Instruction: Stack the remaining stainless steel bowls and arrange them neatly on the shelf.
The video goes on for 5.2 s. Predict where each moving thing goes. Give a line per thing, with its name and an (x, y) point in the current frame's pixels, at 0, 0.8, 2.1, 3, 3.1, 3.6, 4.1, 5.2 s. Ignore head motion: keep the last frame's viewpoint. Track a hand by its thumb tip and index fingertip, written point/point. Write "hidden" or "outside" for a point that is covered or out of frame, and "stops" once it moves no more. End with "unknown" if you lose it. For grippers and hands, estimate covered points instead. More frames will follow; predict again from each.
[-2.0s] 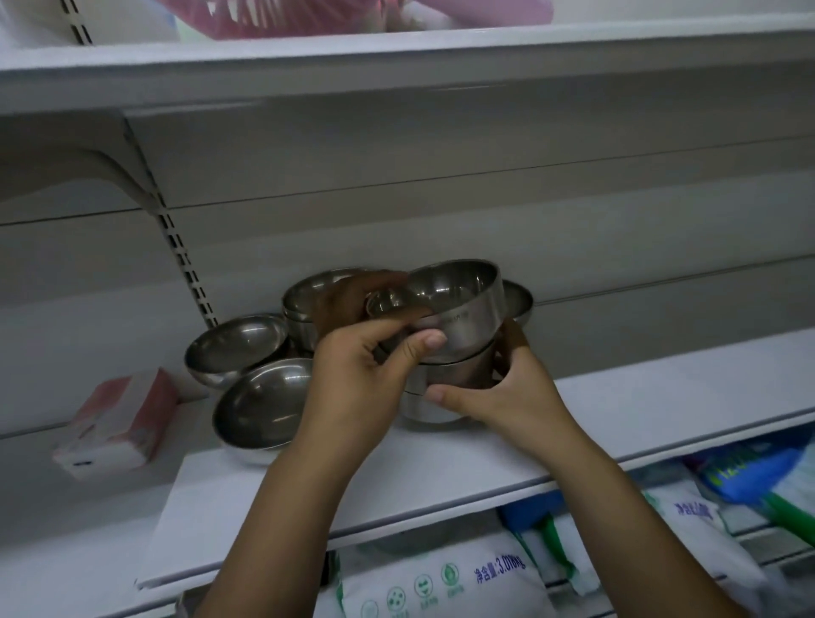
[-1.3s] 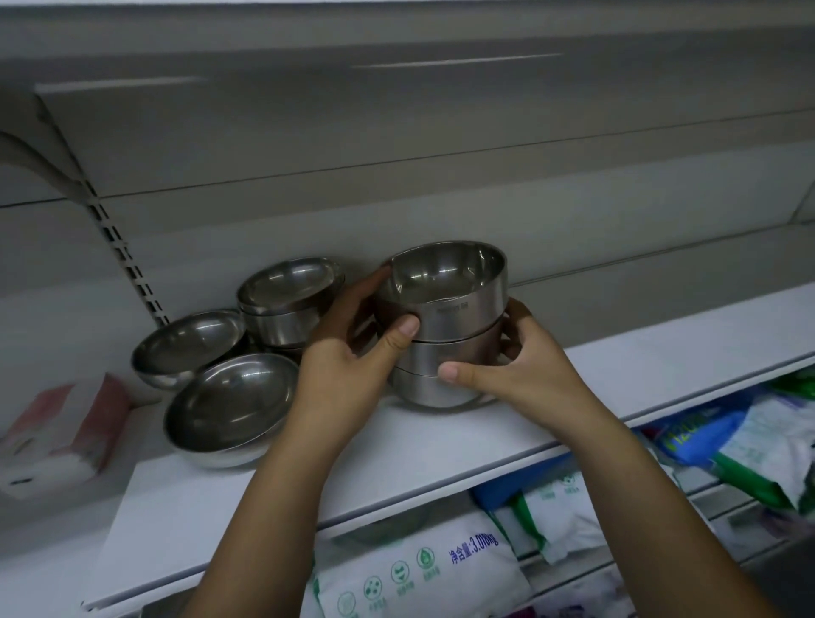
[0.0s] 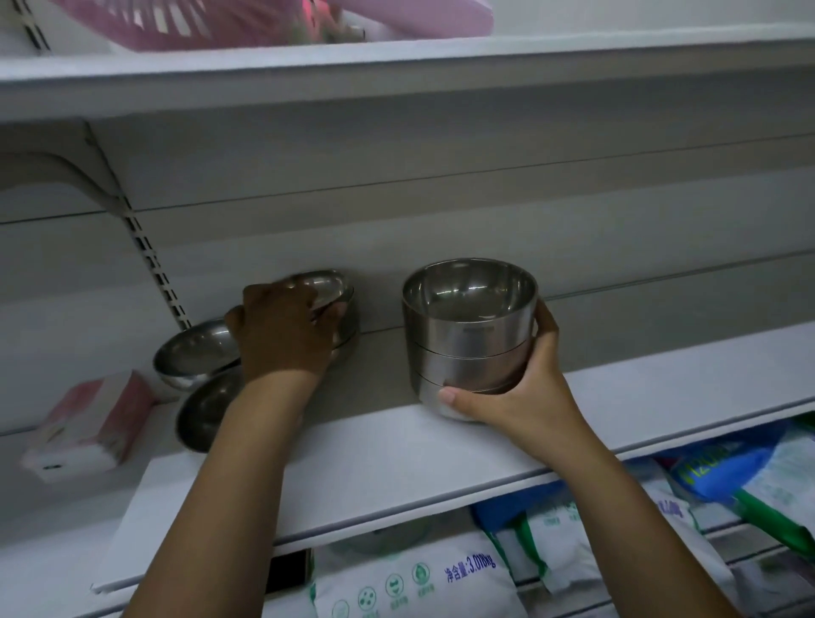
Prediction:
pair of nested deep steel bowls: (469, 380) (515, 374) (546, 369) (543, 371) (543, 371) (545, 371) (542, 369) outside
deep steel bowl: (469, 307) (519, 301) (558, 300) (556, 301) (557, 303) (557, 323) (557, 325) outside
deep steel bowl: (343, 325) (343, 325) (333, 308) (469, 227) (499, 225) (565, 261) (558, 259) outside
shallow steel bowl: (315, 292) (313, 260) (413, 381) (413, 381) (413, 381) (413, 381) (413, 381) hidden
left hand: (335, 298)/(317, 300) (336, 278)/(346, 288) (356, 302)/(343, 300) (477, 256)/(486, 239) (493, 249)/(500, 222) (545, 278)/(562, 262) (590, 292)/(505, 209) outside
right hand: (446, 399)/(524, 293) (490, 389)/(564, 302) (523, 382)/(606, 302) (519, 382)/(606, 305) (521, 380)/(606, 304) (517, 382)/(601, 305) (511, 377)/(591, 301) outside

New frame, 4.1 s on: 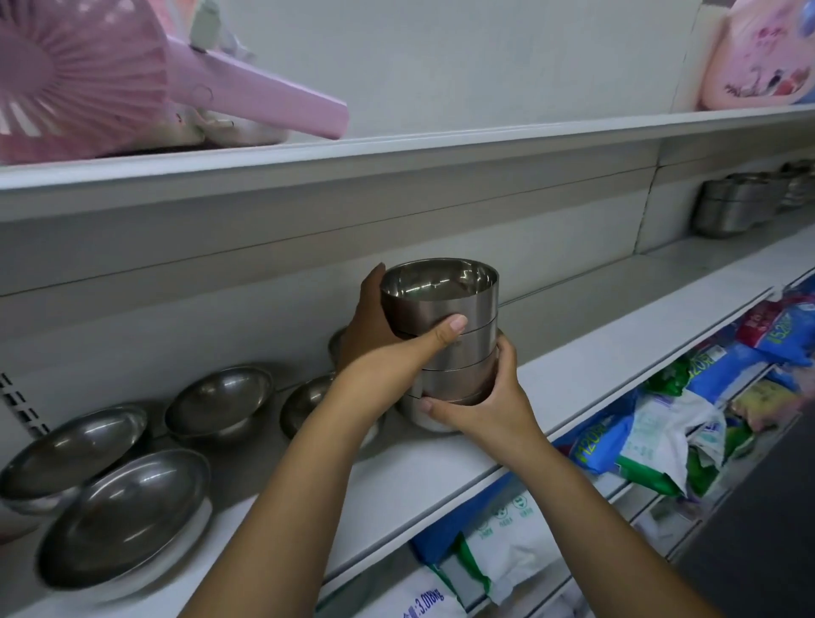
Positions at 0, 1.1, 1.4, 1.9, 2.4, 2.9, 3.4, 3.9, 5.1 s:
pair of nested deep steel bowls: (446, 392) (752, 321) (803, 293) outside (808, 244) (775, 236) (735, 230) (710, 228) (715, 226)
deep steel bowl: (450, 352) (771, 277) outside outside outside (785, 211) (745, 207) (720, 207) (718, 204)
deep steel bowl: (439, 296) (772, 224) outside outside outside (784, 181) (745, 181) (721, 180) (723, 180)
left hand: (468, 321)/(390, 257) (804, 252)/(718, 211) outside/(770, 189) outside/(801, 172) outside/(793, 176) (809, 194)/(758, 179) (767, 190)/(721, 177) (735, 193)/(711, 175) (751, 237)/(715, 220)
right hand: (421, 406)/(474, 325) (744, 334)/(764, 260) (804, 299)/outside outside (803, 251)/outside (784, 239)/(768, 206) (741, 238)/(732, 200) (723, 231)/(701, 204) (754, 245)/(733, 226)

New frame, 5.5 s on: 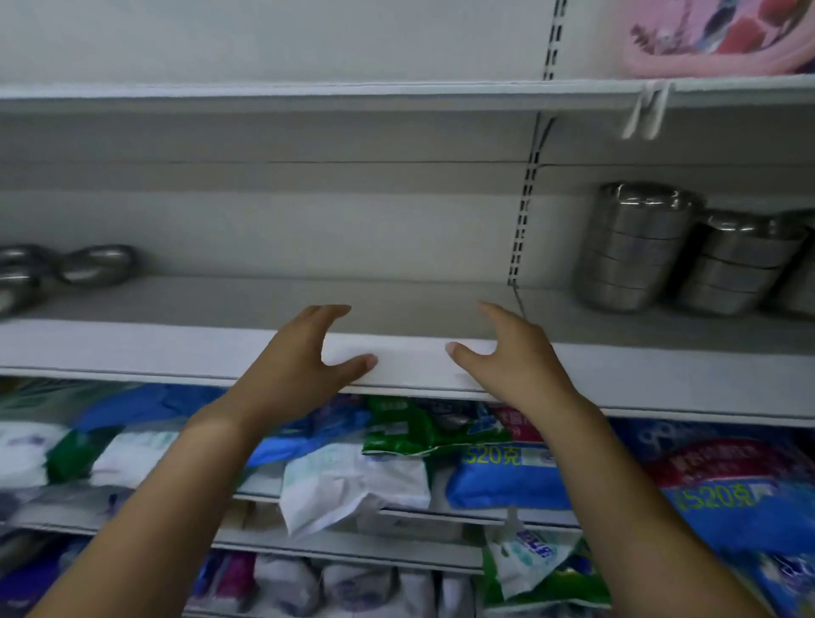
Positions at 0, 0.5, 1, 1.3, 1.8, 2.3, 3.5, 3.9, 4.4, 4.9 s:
shallow steel bowl: (98, 265) (98, 265) (98, 265) (98, 265) (94, 263) (52, 246) outside outside outside outside
left hand: (372, 355)/(350, 302) (80, 388)/(49, 348) outside outside outside outside outside outside outside outside
right hand: (448, 341)/(480, 296) (189, 377)/(221, 328) (52, 316)/(89, 280) (33, 292)/(68, 255) (46, 276)/(123, 235) (18, 258)/(49, 235) outside outside outside outside

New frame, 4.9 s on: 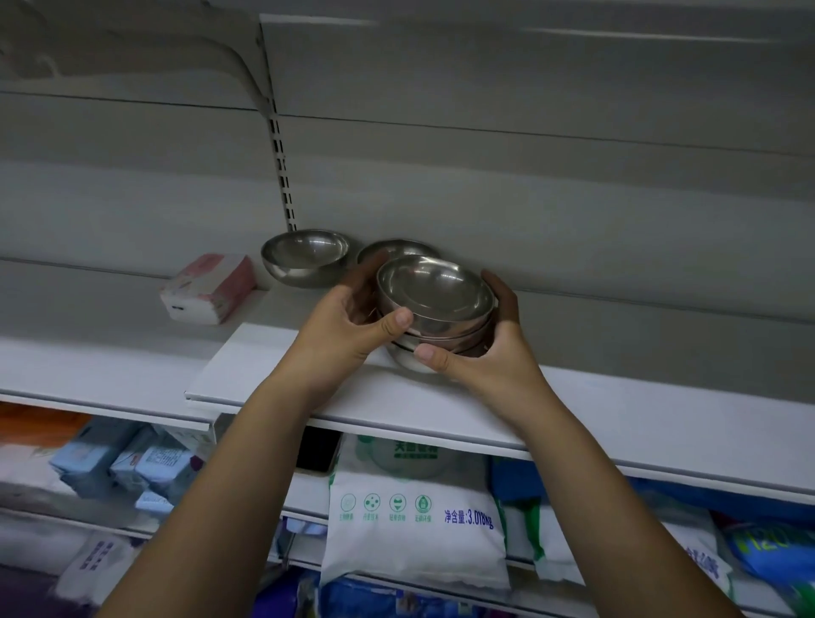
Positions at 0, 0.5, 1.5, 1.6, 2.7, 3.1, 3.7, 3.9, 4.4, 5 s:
shallow steel bowl: (427, 358) (465, 330) (463, 332) (465, 333) (445, 340) (440, 346) (438, 346) (436, 344) (447, 344) (493, 339)
shallow steel bowl: (436, 339) (470, 313) (469, 319) (469, 319) (453, 323) (449, 329) (447, 329) (448, 329) (450, 330) (497, 324)
shallow steel bowl: (436, 296) (470, 275) (467, 284) (467, 287) (452, 309) (450, 314) (449, 315) (451, 317) (450, 319) (492, 316)
shallow steel bowl: (395, 251) (395, 264) (430, 214) (442, 224) (455, 269) (454, 270) (454, 272) (455, 290) (449, 301) (492, 300)
shallow steel bowl: (306, 256) (306, 256) (306, 256) (306, 256) (306, 259) (307, 256) (401, 191) (446, 225) (454, 252) (500, 248)
left hand: (409, 319)/(392, 259) (398, 272)/(392, 257) (413, 249)/(410, 220) (428, 259)/(425, 232) (344, 269)/(303, 243) (317, 264)/(302, 260) (381, 226)/(364, 197) (426, 255)/(412, 225) (444, 284)/(411, 213) (509, 282)/(474, 204)
right hand: (419, 357)/(476, 275) (448, 326)/(516, 257) (444, 336)/(511, 261) (442, 336)/(510, 260) (442, 324)/(497, 257) (440, 330)/(491, 260) (438, 333)/(492, 259) (437, 337)/(491, 262) (429, 349)/(483, 270) (483, 345)/(526, 275)

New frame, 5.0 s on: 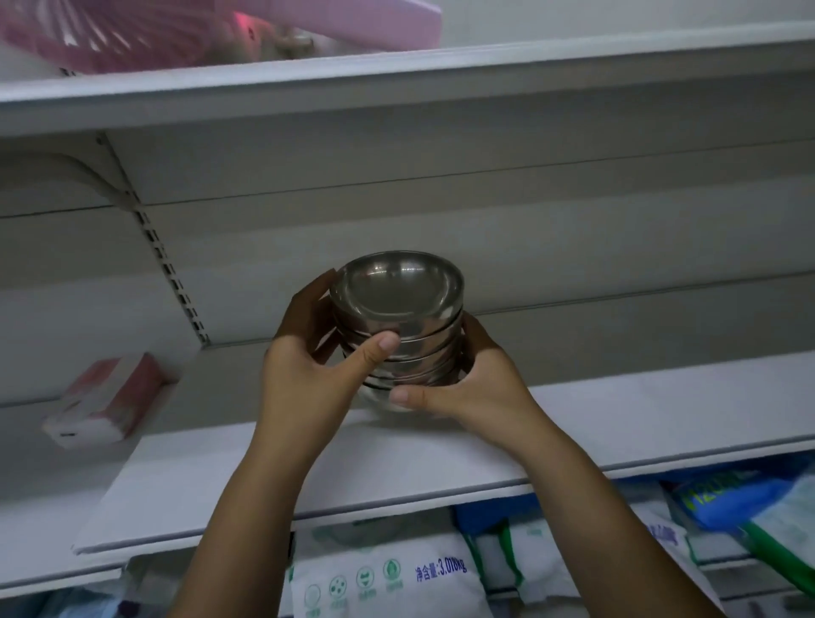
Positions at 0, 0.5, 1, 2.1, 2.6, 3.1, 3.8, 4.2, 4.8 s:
shallow steel bowl: (401, 394) (683, 392) outside outside outside outside outside outside outside
shallow steel bowl: (402, 377) (688, 374) outside outside outside outside outside outside outside
shallow steel bowl: (402, 364) (690, 359) outside outside outside outside outside outside outside
shallow steel bowl: (401, 347) (691, 335) outside outside outside outside outside outside outside
shallow steel bowl: (397, 294) (781, 270) outside outside outside outside outside outside outside
left hand: (397, 339)/(348, 269) (712, 324)/(643, 248) outside outside outside outside outside outside outside
right hand: (397, 400)/(425, 317) (676, 399)/(692, 315) outside outside outside outside outside outside outside

